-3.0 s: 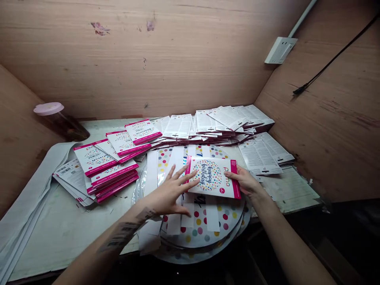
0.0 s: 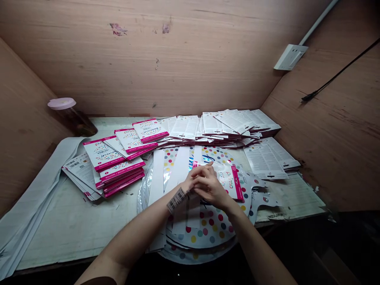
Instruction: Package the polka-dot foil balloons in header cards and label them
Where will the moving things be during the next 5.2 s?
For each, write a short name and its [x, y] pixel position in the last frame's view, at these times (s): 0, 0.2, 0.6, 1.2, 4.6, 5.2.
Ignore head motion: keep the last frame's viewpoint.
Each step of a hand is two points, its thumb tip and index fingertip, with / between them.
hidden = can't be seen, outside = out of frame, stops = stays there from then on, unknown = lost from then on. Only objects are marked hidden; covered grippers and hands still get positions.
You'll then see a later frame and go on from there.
stack of pink-edged balloon packets: [221, 182] [221, 182] [219, 177] [218, 179] [114, 147] [114, 147]
stack of pink-edged balloon packets: [265, 160] [265, 160] [265, 160] [265, 160] [252, 215] [255, 223]
barcode sticker: [184, 193] [195, 201] [215, 192] [215, 175] hidden hidden
left hand: [212, 182]/[217, 171] [212, 182]/[214, 164] [212, 188]/[213, 161] [214, 191]/[213, 159] [223, 214]/[221, 187] [221, 216]/[220, 189]
right hand: [193, 189]/[189, 188] [199, 199]/[194, 201] [218, 187]/[217, 186] [214, 173]/[217, 167] [262, 231]/[268, 218] [290, 229]/[290, 232]

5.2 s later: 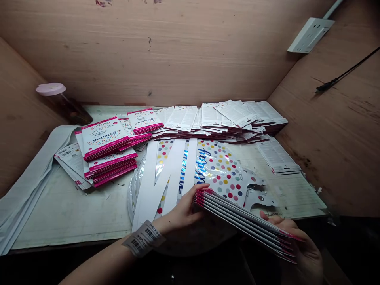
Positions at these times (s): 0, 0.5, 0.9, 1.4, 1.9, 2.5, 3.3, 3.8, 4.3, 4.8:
stack of pink-edged balloon packets: [245, 222] [244, 221] [243, 226] [212, 204] [196, 207] [191, 173] [189, 168] [191, 171] [193, 171] [189, 170]
white paper strip: [190, 166] [190, 166] [190, 166] [190, 166] [190, 166] [190, 166] [186, 197] [187, 196] [184, 196] [189, 175]
left hand: [208, 214]/[210, 186] [208, 216]/[209, 188] [207, 214]/[208, 200] [171, 195]/[169, 191] [163, 192]/[162, 191] [177, 190]/[184, 179] [182, 186]/[186, 174] [184, 187]/[188, 172] [183, 190]/[189, 172] [182, 185]/[189, 169]
right hand: [281, 232]/[281, 235] [291, 220]/[288, 218] [306, 229]/[290, 198] [256, 183]/[226, 190] unknown

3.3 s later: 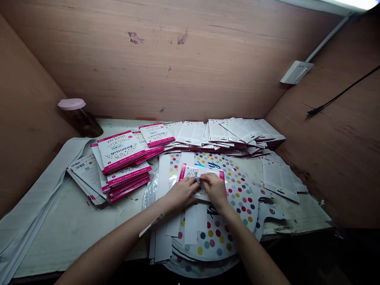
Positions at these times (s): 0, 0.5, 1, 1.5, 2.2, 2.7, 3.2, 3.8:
stack of pink-edged balloon packets: [203, 180] [205, 184] [207, 184] [204, 184] [203, 187] [207, 189] [202, 184] [202, 185]
white paper strip: [202, 211] [204, 209] [202, 210] [202, 188] stops
barcode sticker: hidden hidden hidden hidden hidden [164, 226] [201, 186] [201, 182]
left hand: [197, 199]/[200, 187] [199, 200]/[202, 185] [199, 204]/[203, 184] [198, 198]/[203, 181] [201, 191]/[203, 170] [197, 188]/[198, 174] [197, 190]/[201, 170] [200, 192]/[201, 168]
right hand: [202, 177]/[199, 178] [204, 229]/[201, 221] [207, 218]/[199, 218] [203, 184]/[204, 188] [201, 178]/[203, 182] [175, 222]/[174, 226] [205, 177]/[207, 181] [201, 178]/[206, 179]

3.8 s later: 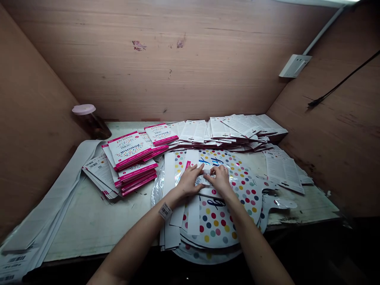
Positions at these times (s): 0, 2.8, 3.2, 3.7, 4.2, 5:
stack of pink-edged balloon packets: [205, 179] [129, 149] stops
stack of pink-edged balloon packets: [286, 169] [290, 155] [239, 209] [259, 224] [260, 224] [258, 212]
left hand: [204, 186]/[204, 164] [188, 210]/[193, 202] [225, 212]/[224, 187] [228, 214]/[229, 203] [225, 210]/[226, 206] [223, 207]/[220, 187]
right hand: [205, 174]/[210, 175] [302, 166]/[299, 165] [269, 223]/[251, 209] [274, 222]/[270, 211] [246, 147]/[247, 135] [284, 198]/[269, 193]

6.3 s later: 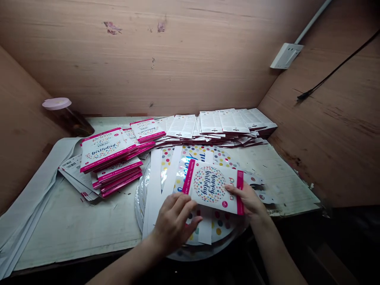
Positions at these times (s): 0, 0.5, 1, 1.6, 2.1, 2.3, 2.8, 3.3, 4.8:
white paper strip: [205, 222] [205, 222] [206, 213] [205, 220] [208, 189] stops
left hand: [204, 217]/[202, 204] [199, 198]/[207, 194] [198, 197]/[204, 192] [199, 202]/[209, 186] [198, 203]/[210, 179] [205, 198]/[210, 168] [208, 194]/[211, 175] [207, 190]/[211, 169] [209, 193]/[211, 165]
right hand: [225, 185]/[224, 178] [219, 167]/[222, 162] [211, 173]/[207, 174] [211, 242]/[201, 228] [211, 177]/[211, 181] [212, 178]/[211, 182] [212, 178]/[211, 181] [170, 202]/[166, 188] [208, 171]/[216, 162]

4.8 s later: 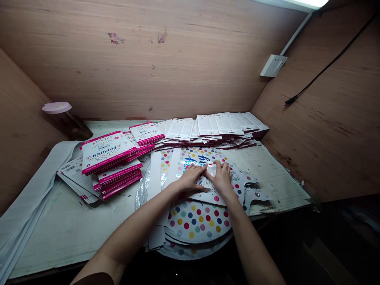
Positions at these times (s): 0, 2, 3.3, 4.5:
stack of pink-edged balloon packets: [208, 184] [111, 148] stops
white paper strip: hidden hidden [184, 174] [213, 190]
bunch of white paper strips: [155, 179] [158, 177] [169, 197] [192, 191]
left hand: [208, 193]/[209, 165] [174, 190]/[158, 178] [173, 184]/[166, 184] [193, 182]/[191, 181]
right hand: [207, 171]/[213, 163] [212, 210]/[207, 192] [175, 186]/[178, 191] [214, 177]/[216, 181]

